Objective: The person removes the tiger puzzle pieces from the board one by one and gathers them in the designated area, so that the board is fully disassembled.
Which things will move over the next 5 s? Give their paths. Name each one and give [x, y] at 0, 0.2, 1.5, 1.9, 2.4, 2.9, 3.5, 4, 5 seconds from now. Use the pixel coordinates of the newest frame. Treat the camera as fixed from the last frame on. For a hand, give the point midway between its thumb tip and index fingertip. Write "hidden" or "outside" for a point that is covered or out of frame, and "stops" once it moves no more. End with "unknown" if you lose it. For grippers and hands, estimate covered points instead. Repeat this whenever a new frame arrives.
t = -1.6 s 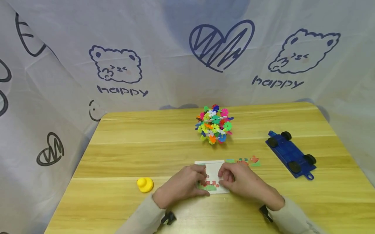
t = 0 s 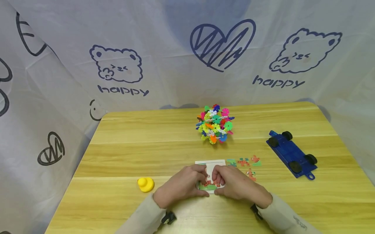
tiger puzzle piece with green edge and orange paws: [210, 186] [211, 186] [242, 168] [253, 169] [263, 173] stops
right hand: [212, 183] [212, 182] [241, 164] [249, 163] [258, 167] [260, 168] [261, 168] [256, 169] [203, 166]

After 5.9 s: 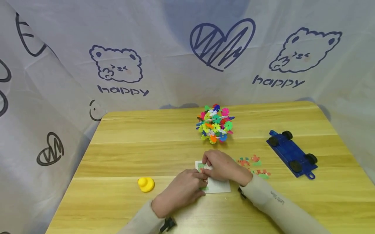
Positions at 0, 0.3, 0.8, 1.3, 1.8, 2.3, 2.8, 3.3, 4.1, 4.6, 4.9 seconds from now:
mostly green tiger puzzle corner piece: [202, 167] [202, 167] [203, 168] [207, 164] [226, 167] [237, 183] [239, 191] [239, 192] hidden hidden hidden
right hand: [201, 165] [201, 165] [201, 163] [205, 159] [224, 162] [235, 178] [235, 186] [235, 185] [219, 182] [204, 174] [204, 174]

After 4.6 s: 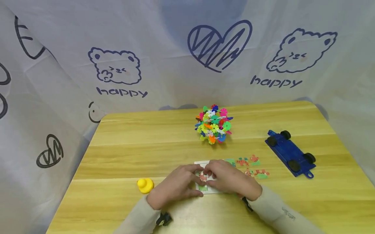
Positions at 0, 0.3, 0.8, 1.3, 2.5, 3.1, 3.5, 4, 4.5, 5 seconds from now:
orange and white tiger puzzle piece: [203, 177] [204, 177] [203, 176] [204, 175] [228, 174] [240, 177] [246, 181] [252, 188] [255, 192] [254, 193]
right hand: [203, 175] [203, 175] [204, 175] [203, 171] [227, 170] [238, 172] [244, 176] [249, 183] [250, 185] [249, 186]

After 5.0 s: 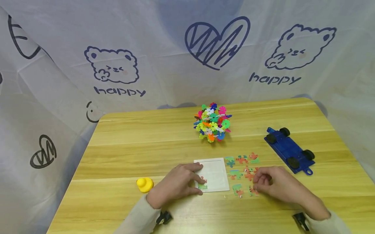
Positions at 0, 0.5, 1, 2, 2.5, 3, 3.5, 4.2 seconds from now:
green and orange tiger puzzle corner piece: [203, 185] [203, 185] [203, 185] [203, 185] [203, 184] [202, 184] [203, 182] [226, 172]
right hand: [248, 183] [243, 181] [227, 180] [203, 179] [204, 182] [203, 180] [203, 177] [224, 169]

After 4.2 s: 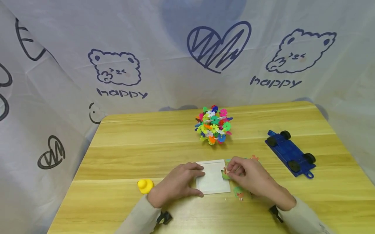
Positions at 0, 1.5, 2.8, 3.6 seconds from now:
green and orange tiger puzzle corner piece: [226, 174] [267, 187] [263, 189] hidden
right hand: [224, 171] [263, 182] [245, 187] [232, 188]

